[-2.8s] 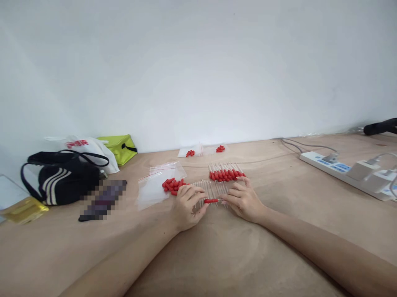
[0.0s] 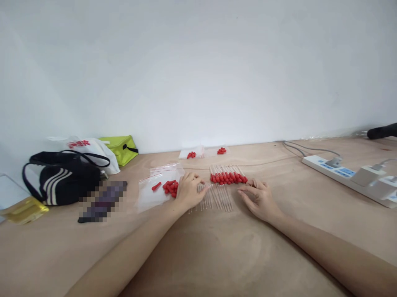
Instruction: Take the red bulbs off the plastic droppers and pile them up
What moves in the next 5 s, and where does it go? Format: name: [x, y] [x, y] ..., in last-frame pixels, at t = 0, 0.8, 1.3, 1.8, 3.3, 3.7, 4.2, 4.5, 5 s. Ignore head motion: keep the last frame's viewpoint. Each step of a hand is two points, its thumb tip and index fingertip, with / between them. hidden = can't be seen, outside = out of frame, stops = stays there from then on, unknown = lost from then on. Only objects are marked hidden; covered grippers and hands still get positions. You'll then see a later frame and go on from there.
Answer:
red dropper bulb: hidden [198, 190] [210, 197] [211, 205] hidden hidden hidden hidden hidden
clear dropper tube: hidden [211, 180] [220, 197] [219, 205] hidden hidden hidden hidden hidden
red dropper bulb: hidden hidden hidden hidden hidden hidden [213, 178] [210, 177] [209, 198]
left hand: [208, 187]/[204, 186] [193, 194]/[194, 193] [206, 201]/[208, 194] [209, 204]/[209, 208] [155, 185]/[160, 182] [155, 184]/[157, 181] [216, 185]/[209, 184] [209, 178]/[206, 181] [203, 201]/[203, 199]
right hand: [243, 192]/[239, 191] [231, 194]/[227, 181] [222, 198]/[219, 197] [222, 205]/[222, 208] [231, 203]/[229, 195] [235, 195]/[232, 193] [238, 195]/[230, 191] [240, 193]/[232, 189] [228, 200]/[223, 188]

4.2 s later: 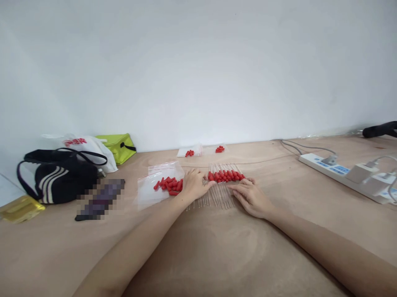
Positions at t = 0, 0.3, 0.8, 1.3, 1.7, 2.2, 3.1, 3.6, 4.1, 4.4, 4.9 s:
red dropper bulb: [210, 177] [208, 175] [206, 196] [207, 200] [206, 204] [159, 191] hidden hidden hidden hidden hidden
clear dropper tube: hidden hidden [221, 197] [216, 200] [216, 204] [236, 187] hidden hidden hidden hidden hidden
red dropper bulb: hidden hidden hidden hidden hidden hidden hidden [212, 176] [201, 188] [205, 202] [210, 204]
clear dropper tube: hidden hidden hidden hidden hidden hidden hidden hidden [215, 178] [218, 198] [218, 204]
left hand: [214, 183]/[207, 182] [206, 176]/[204, 180] [201, 198]/[200, 197] [208, 200]/[208, 201] [205, 203]/[206, 207] [164, 183]/[168, 178] [171, 179]/[171, 176] [220, 177]/[214, 180] [197, 191]/[196, 191] [200, 203]/[200, 204] [211, 206]/[211, 207]
right hand: [235, 192]/[227, 189] [237, 190]/[229, 187] [225, 197]/[220, 186] [221, 199]/[219, 201] [221, 203]/[221, 207] [242, 188]/[235, 188] [237, 188]/[230, 187] [238, 185]/[233, 184] [234, 189]/[233, 173] [222, 204]/[217, 194] [220, 204]/[220, 208]

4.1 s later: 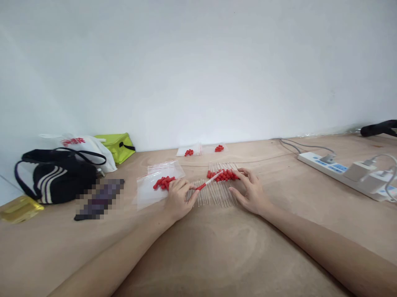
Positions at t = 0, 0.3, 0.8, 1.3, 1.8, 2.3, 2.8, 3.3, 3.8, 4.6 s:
red dropper bulb: [200, 187] [205, 201] [210, 203] [209, 210] [159, 176] [155, 179] hidden hidden hidden hidden
clear dropper tube: [214, 177] [217, 197] [217, 203] [217, 209] [242, 182] [235, 189] hidden hidden hidden hidden
red dropper bulb: hidden hidden hidden hidden hidden hidden hidden [218, 173] [197, 196] [206, 202]
clear dropper tube: hidden hidden hidden hidden hidden hidden hidden hidden [214, 191] [214, 201]
left hand: [197, 190]/[196, 190] [200, 202]/[199, 203] [211, 205]/[210, 205] [208, 209]/[208, 212] [159, 179]/[160, 173] [162, 176]/[161, 173] [213, 182]/[210, 179] [220, 172]/[218, 171] [191, 200]/[193, 200] [205, 202]/[205, 205]
right hand: [233, 188]/[232, 172] [222, 203]/[217, 193] [219, 203]/[219, 206] [221, 209]/[220, 210] [245, 184]/[239, 182] [236, 187]/[234, 187] [229, 193]/[229, 187] [237, 182]/[237, 190] [224, 202]/[220, 182] [220, 201]/[217, 203]

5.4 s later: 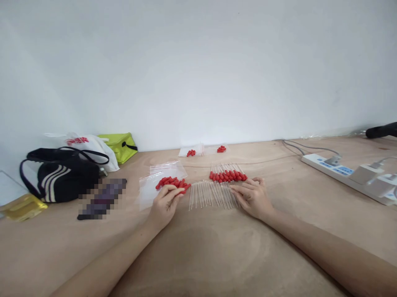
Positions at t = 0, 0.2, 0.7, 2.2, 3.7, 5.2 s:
red dropper bulb: [183, 191] [164, 179] [164, 180] hidden hidden hidden
red dropper bulb: hidden hidden hidden [195, 189] [208, 208] hidden
clear dropper tube: hidden hidden hidden [210, 183] [219, 208] hidden
left hand: [179, 195]/[184, 190] [165, 181]/[167, 175] [173, 177]/[170, 173] [193, 191]/[190, 194] [204, 207]/[206, 211] [181, 167]/[180, 169]
right hand: [237, 190]/[233, 190] [239, 185]/[235, 186] [228, 197]/[229, 191] [231, 193]/[229, 178] [225, 207]/[225, 210] [230, 203]/[231, 195]

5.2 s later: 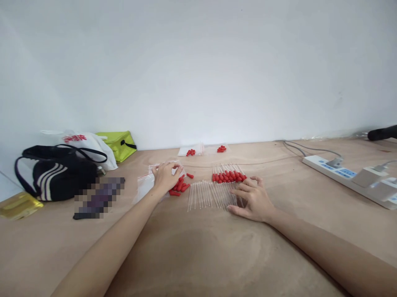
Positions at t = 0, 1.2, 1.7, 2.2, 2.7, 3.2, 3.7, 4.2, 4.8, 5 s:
red dropper bulb: hidden [203, 188] [211, 204] [212, 205] [185, 194] [158, 175] [162, 178] hidden hidden hidden
clear dropper tube: hidden [214, 179] [221, 202] [219, 205] [235, 194] [245, 185] [240, 190] hidden hidden hidden
red dropper bulb: hidden [209, 178] [209, 178] [209, 178] [209, 178] [209, 178] [209, 178] [209, 178] [205, 173] [199, 181]
left hand: [180, 167]/[179, 169] [198, 191]/[200, 190] [205, 204]/[209, 203] [213, 207]/[213, 207] [183, 196]/[187, 194] [158, 177]/[155, 171] [172, 175]/[169, 174] [189, 176]/[188, 179] [205, 172]/[201, 177] [198, 181]/[195, 184]
right hand: [230, 204]/[231, 196] [238, 190]/[235, 174] [226, 202]/[221, 199] [227, 205]/[222, 208] [239, 194]/[236, 194] [249, 188]/[243, 187] [245, 190]/[238, 189] [243, 191]/[235, 191] [246, 187]/[240, 185] [244, 187]/[240, 177]

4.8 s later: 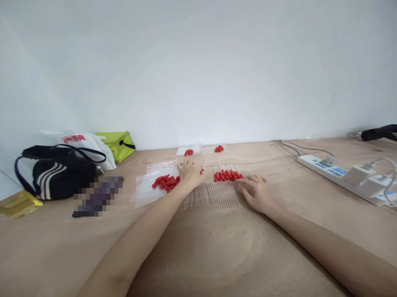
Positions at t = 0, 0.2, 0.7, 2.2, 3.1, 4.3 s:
red dropper bulb: [202, 172] [195, 179] [202, 202] [176, 193] hidden hidden
clear dropper tube: [205, 163] [202, 169] [213, 200] hidden hidden hidden
left hand: [202, 171]/[199, 176] [194, 180]/[192, 182] [203, 202]/[202, 200] [177, 196]/[181, 193] [218, 202]/[214, 197] [217, 170]/[220, 169]
right hand: [241, 185]/[236, 183] [240, 185]/[235, 175] [216, 201]/[212, 200] [218, 200]/[219, 191] [236, 186]/[234, 189] [242, 184]/[240, 183]

